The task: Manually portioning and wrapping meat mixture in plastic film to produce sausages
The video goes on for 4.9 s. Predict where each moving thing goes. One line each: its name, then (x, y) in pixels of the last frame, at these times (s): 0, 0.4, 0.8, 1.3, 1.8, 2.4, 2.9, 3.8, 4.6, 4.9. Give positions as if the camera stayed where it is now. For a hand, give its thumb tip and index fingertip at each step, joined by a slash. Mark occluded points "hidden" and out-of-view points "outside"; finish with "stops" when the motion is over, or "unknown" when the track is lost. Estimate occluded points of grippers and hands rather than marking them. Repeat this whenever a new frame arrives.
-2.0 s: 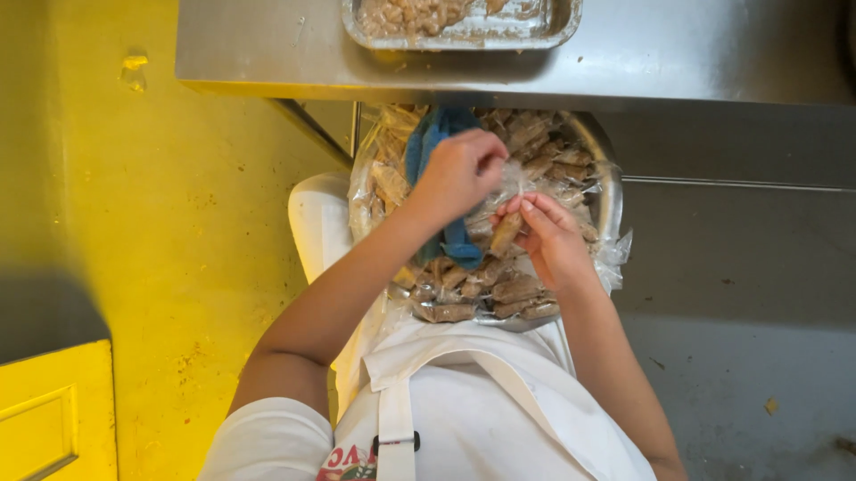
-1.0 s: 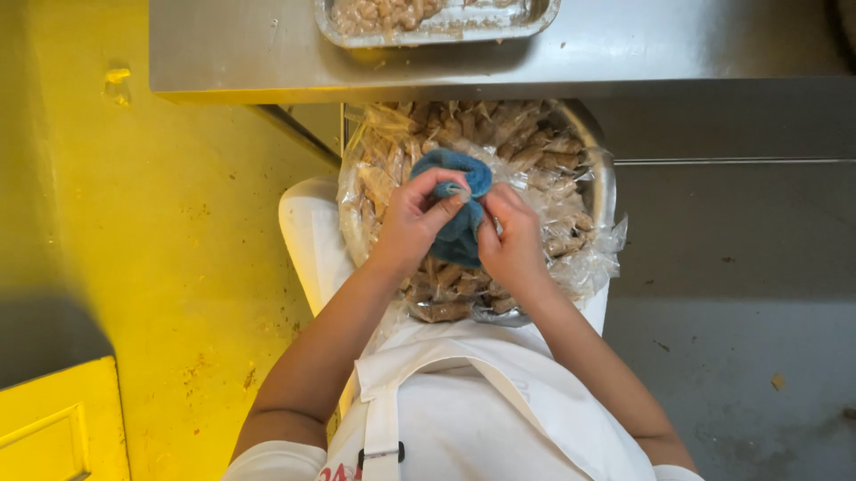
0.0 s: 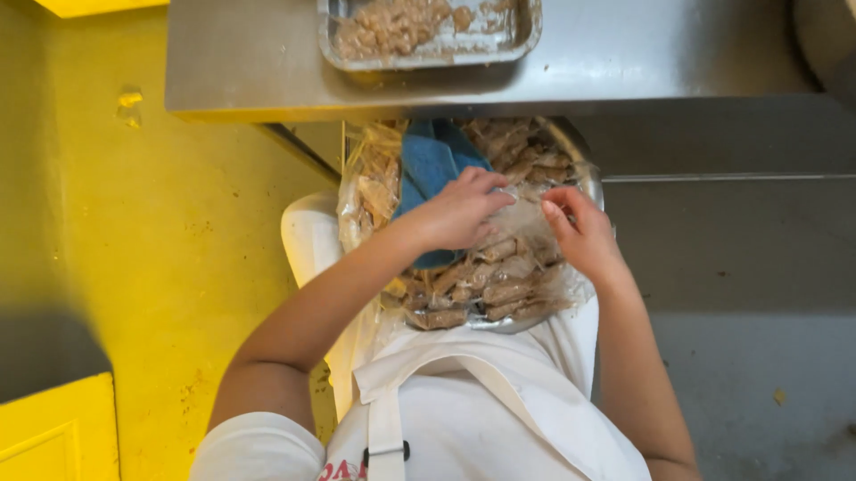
blue cloth: (436, 171) (436, 171) (436, 171) (436, 171) (436, 171) (436, 171) (436, 171) (436, 171) (436, 171) (462, 173)
plastic-wrapped sausage: (527, 220) (541, 226) (481, 241) (489, 248) (497, 230) (555, 217) (476, 172) (490, 221) (500, 233) (507, 237)
left hand: (499, 233)/(517, 200) (523, 231)/(531, 203) (496, 163)/(511, 178) (450, 130)/(469, 139) (489, 224)/(490, 220) (374, 63)/(397, 0) (491, 194)/(503, 203) (483, 223)/(479, 220) (495, 180)/(500, 173) (493, 203)/(493, 178)
right hand: (549, 208)/(543, 203) (573, 200)/(561, 192) (504, 207)/(494, 208) (495, 233)/(484, 234) (499, 226)/(492, 234) (555, 198)/(541, 216) (506, 161)/(499, 160) (497, 215)/(498, 201) (509, 210)/(502, 210) (511, 206)/(505, 205)

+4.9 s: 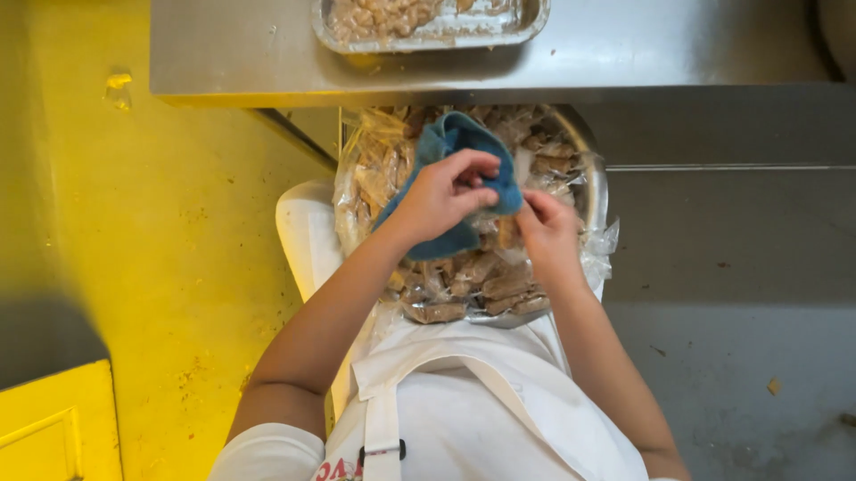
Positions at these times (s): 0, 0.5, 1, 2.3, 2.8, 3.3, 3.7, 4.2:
blue cloth: (461, 167) (425, 185) (402, 198) stops
plastic-wrapped sausage: (507, 231) (487, 195) hidden hidden hidden hidden hidden hidden
plastic-wrapped sausage: hidden hidden (537, 231) (509, 230) (595, 217) (517, 182) (492, 206) (494, 216)
left hand: (494, 197)/(494, 170) (433, 159)/(411, 120) (498, 44)/outside (499, 210)/(518, 186) (392, 68)/(400, 47) (503, 200)/(507, 200) (494, 183)/(498, 173) (489, 221)/(483, 217)
right hand: (512, 200)/(505, 198) (489, 178)/(478, 181) (561, 216)/(557, 212) (505, 207)/(489, 206) (607, 211)/(589, 225) (483, 205)/(494, 187) (494, 202)/(496, 193) (502, 213)/(503, 200)

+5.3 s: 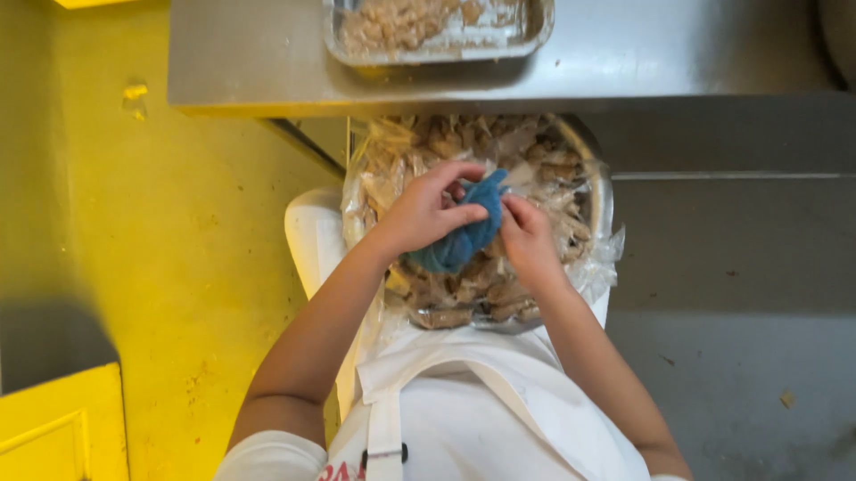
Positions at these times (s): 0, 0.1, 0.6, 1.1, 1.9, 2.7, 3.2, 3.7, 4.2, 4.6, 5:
blue cloth: (463, 230) (462, 233) (435, 216) (393, 183) stops
plastic-wrapped sausage: (506, 200) (496, 204) (473, 218) hidden hidden hidden hidden hidden hidden hidden hidden
plastic-wrapped sausage: hidden hidden hidden hidden (499, 232) (502, 234) (606, 225) (483, 202) (494, 221) (502, 226) (490, 240)
left hand: (482, 206)/(481, 173) (487, 213)/(486, 177) (440, 180)/(430, 134) unknown
right hand: (498, 200)/(488, 206) (490, 202)/(482, 208) (478, 195)/(466, 193) (513, 199)/(516, 189) (516, 200)/(506, 197) (502, 222)/(495, 229) (609, 205)/(592, 216) (486, 178)/(493, 181) (503, 204)/(502, 196) (507, 219)/(507, 211) (493, 228)/(501, 218)

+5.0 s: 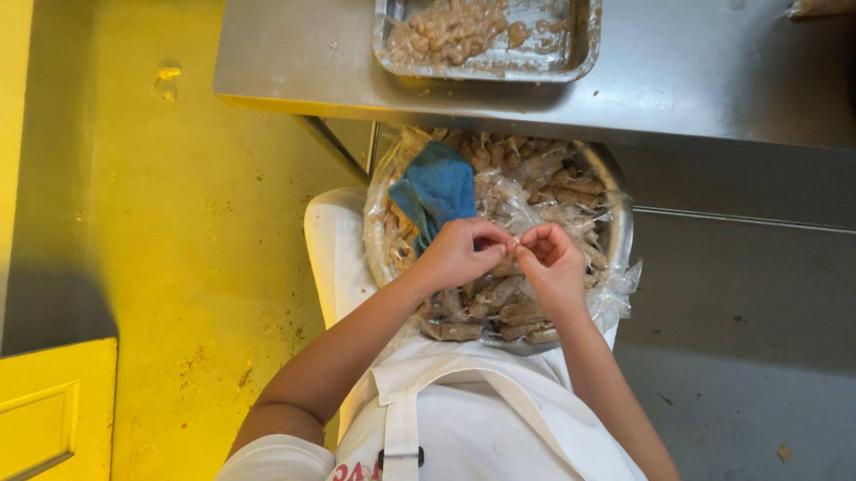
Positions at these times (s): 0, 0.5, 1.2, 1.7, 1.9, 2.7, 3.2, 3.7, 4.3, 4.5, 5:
blue cloth: (436, 190) (436, 190) (479, 248) (480, 255) (464, 240) (463, 201) (471, 232) (452, 203) stops
plastic-wrapped sausage: (510, 259) (524, 248) (503, 234) (498, 232) (504, 256) hidden hidden hidden hidden hidden hidden
plastic-wrapped sausage: hidden hidden hidden hidden hidden (527, 214) (529, 188) (504, 249) (518, 239) (570, 246) (578, 234)
left hand: (505, 251)/(509, 244) (520, 240)/(519, 244) (493, 230)/(493, 215) (495, 229)/(493, 212) (477, 217)/(475, 196) (499, 244)/(515, 211) (509, 189)/(505, 157) (489, 129)/(501, 154) (506, 234)/(505, 226) (513, 207)/(516, 193) (405, 150)/(411, 89)
right hand: (513, 247)/(523, 239) (516, 237)/(512, 228) (500, 233)/(493, 234) (502, 231)/(497, 241) (510, 241)/(499, 253) (537, 195)/(530, 196) (525, 164)/(518, 165) (520, 219)/(508, 226) (512, 236)/(517, 245) (563, 241)/(554, 248) (571, 222)/(563, 219)

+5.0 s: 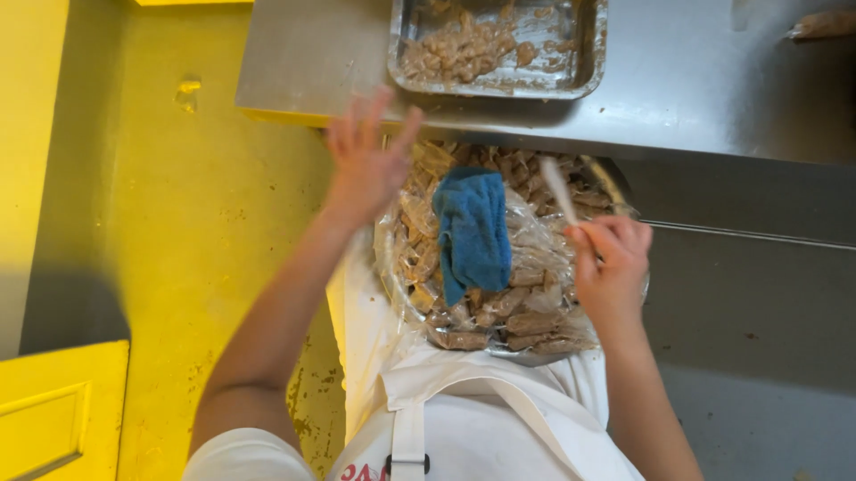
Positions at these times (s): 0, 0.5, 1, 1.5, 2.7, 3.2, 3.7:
blue cloth: (472, 231) (472, 231) (472, 231) (472, 231) (490, 256) (467, 242) (439, 239)
plastic-wrapped sausage: (582, 244) (516, 251) (525, 254) (517, 268) (501, 242) (498, 256) hidden
left hand: (414, 162)/(421, 105) (522, 218)/(528, 226) (515, 250)/(512, 250) (509, 264)/(507, 257) (492, 253)/(493, 235) (477, 229)/(460, 186) (536, 105)/(569, 51)
right hand: (574, 232)/(567, 229) (536, 235)/(536, 230) (534, 247)/(529, 241) (523, 258)/(533, 249) (502, 256)/(497, 261) (511, 233)/(499, 231) (541, 220)/(538, 223)

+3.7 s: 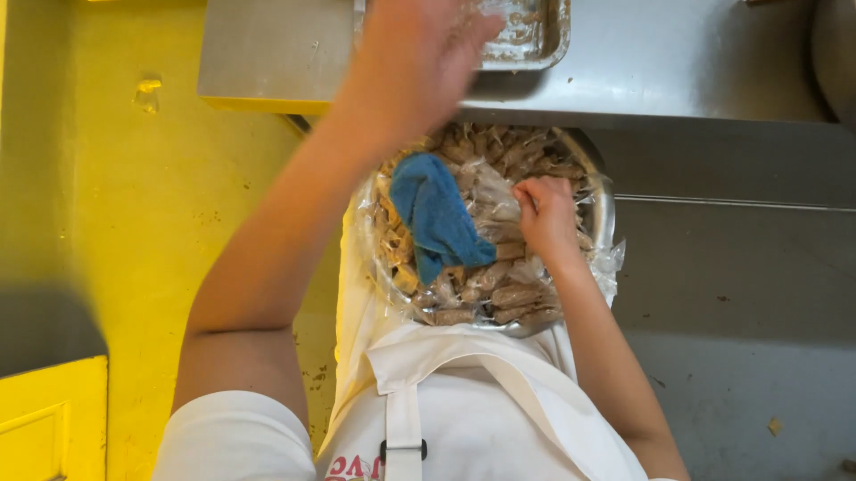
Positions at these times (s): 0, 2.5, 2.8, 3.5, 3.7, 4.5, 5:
plastic-wrapped sausage: hidden (540, 149) (564, 192) (481, 206) (497, 205) (482, 236) (477, 236)
left hand: (504, 69)/(532, 10) (518, 106)/(516, 102) unknown
right hand: (518, 193)/(515, 196) (555, 138)/(541, 149) (570, 182)/(560, 186) (499, 196)/(499, 191) (504, 211)/(505, 204) (487, 233)/(484, 226) (485, 218)/(473, 217)

